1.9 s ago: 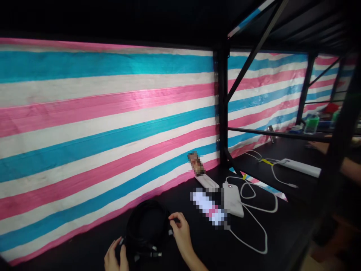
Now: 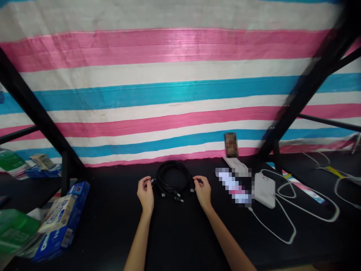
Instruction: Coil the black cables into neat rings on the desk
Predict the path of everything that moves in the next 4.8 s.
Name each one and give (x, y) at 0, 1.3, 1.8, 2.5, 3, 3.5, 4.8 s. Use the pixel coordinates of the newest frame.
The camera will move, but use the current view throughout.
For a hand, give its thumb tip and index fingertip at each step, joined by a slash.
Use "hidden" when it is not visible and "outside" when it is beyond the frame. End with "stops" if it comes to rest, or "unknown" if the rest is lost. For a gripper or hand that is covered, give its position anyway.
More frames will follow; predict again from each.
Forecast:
left hand: (149, 181)/(150, 178) (148, 184)/(149, 181) (175, 194)/(179, 190) (161, 182)/(158, 173) (160, 182)/(159, 175) (162, 185)/(165, 183) (157, 183)/(156, 178)
right hand: (196, 180)/(194, 180) (197, 183)/(193, 183) (142, 232)/(137, 229) (155, 200)/(148, 199) (198, 174)/(195, 171) (190, 174)/(187, 173) (190, 176)/(188, 173)

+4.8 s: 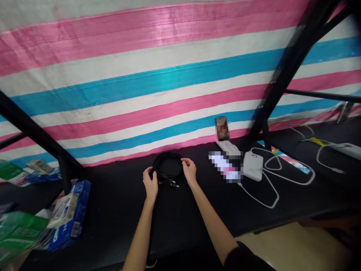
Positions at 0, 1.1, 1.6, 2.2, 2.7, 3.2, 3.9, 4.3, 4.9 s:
black cable: (168, 166) (164, 165) (143, 174) (131, 182) (116, 190) (92, 195) (167, 188) (168, 183) (158, 181)
coiled black cable bundle: (168, 168) (164, 167) (143, 176) (132, 184) (116, 193) stops
left hand: (153, 172)/(152, 168) (164, 175)/(167, 170) (160, 175)/(156, 168) (147, 185)/(144, 183) (131, 185)/(128, 186) (114, 185)/(108, 185) (164, 179)/(163, 174) (167, 180)/(165, 185) (137, 177)/(136, 174)
right hand: (184, 162)/(182, 160) (184, 160)/(182, 156) (163, 175)/(163, 165) (161, 179)/(157, 177) (160, 180)/(155, 180) (160, 179)/(155, 179) (173, 160)/(161, 164) (172, 159)/(165, 161) (168, 167)/(168, 165)

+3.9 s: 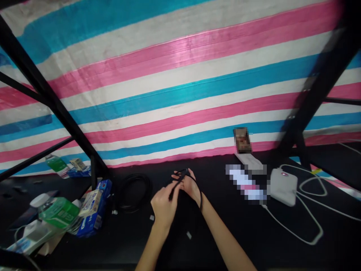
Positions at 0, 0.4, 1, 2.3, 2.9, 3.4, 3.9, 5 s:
black cable: (179, 197) (180, 192) (171, 189) (170, 191) (175, 193) (182, 180) (179, 182) (183, 187)
left hand: (176, 187)/(176, 182) (180, 189)/(178, 193) (151, 182)/(150, 179) (154, 184)/(153, 182) (165, 187)/(164, 190) (167, 171)/(167, 178) (164, 173)/(164, 174) (166, 175)/(168, 177)
right hand: (187, 169)/(174, 173) (185, 169)/(179, 169) (181, 176)/(181, 174) (186, 174)/(182, 174) (185, 178)/(183, 175) (195, 166)/(192, 166) (196, 166)/(192, 166) (197, 171)/(193, 171)

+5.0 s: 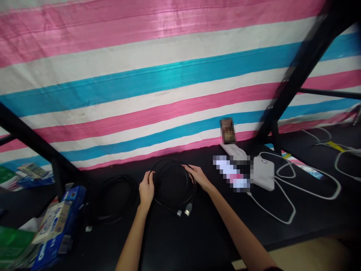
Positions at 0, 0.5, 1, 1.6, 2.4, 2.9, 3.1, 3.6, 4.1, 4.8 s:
black cable: (172, 185) (171, 166) (169, 165) (171, 180) (177, 191) (179, 194) (177, 189) (175, 191) (164, 183) (169, 168)
left hand: (152, 174)/(154, 176) (125, 174)/(131, 178) (120, 176)/(125, 181) (149, 173)/(152, 171) (158, 177)/(158, 172) (163, 176)/(164, 176) (160, 174)/(166, 178) (160, 176)/(163, 176) (148, 177)/(148, 180) (168, 178)/(168, 179)
right hand: (185, 167)/(181, 166) (217, 155)/(210, 150) (225, 153)/(218, 146) (189, 161)/(182, 162) (183, 172)/(181, 168) (182, 167)/(181, 173) (187, 162)/(185, 171) (185, 166)/(181, 169) (173, 182)/(169, 184) (178, 171)/(177, 179)

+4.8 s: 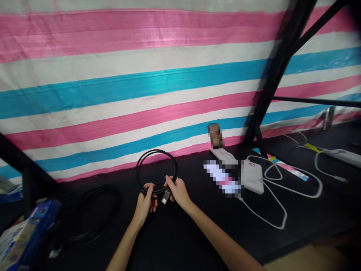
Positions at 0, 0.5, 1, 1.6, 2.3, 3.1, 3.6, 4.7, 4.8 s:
black cable: (157, 173) (156, 170) (157, 175) (157, 180) (160, 197) (160, 199) (161, 202) (159, 210) (160, 210)
left hand: (154, 185)/(155, 186) (147, 181)/(147, 178) (144, 181)/(147, 180) (146, 183)/(143, 198) (148, 188)/(141, 204) (149, 186)/(144, 182) (148, 187)/(146, 194) (146, 189)/(144, 188) (146, 189)/(144, 189)
right hand: (166, 176)/(165, 186) (164, 178)/(164, 179) (165, 178)/(163, 179) (168, 183)/(170, 170) (172, 180)/(172, 171) (173, 179)/(170, 173) (175, 179)/(171, 176) (169, 184)/(163, 180) (169, 184)/(163, 180)

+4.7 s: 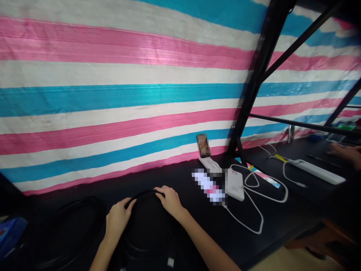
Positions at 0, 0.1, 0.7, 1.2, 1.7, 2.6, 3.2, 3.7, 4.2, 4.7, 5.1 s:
black cable: (147, 222) (147, 222) (147, 222) (148, 217) (139, 204) (142, 195) (139, 196) (140, 198) (147, 193) (149, 179) (148, 181)
left hand: (134, 199)/(131, 199) (134, 199)/(131, 199) (134, 199)/(133, 200) (135, 195)/(135, 198) (121, 191)/(123, 193) (124, 193)/(124, 191) (121, 193)/(123, 192) (123, 194)/(124, 192) (119, 190)/(123, 191) (93, 192)/(94, 206) (105, 189)/(109, 198)
right hand: (158, 193)/(153, 189) (158, 193)/(153, 189) (158, 194)/(153, 189) (158, 189)/(155, 184) (154, 194)/(152, 192) (157, 190)/(154, 188) (156, 189)/(153, 190) (155, 192)/(153, 190) (169, 175)/(164, 179) (190, 167)/(185, 167) (180, 169)/(173, 171)

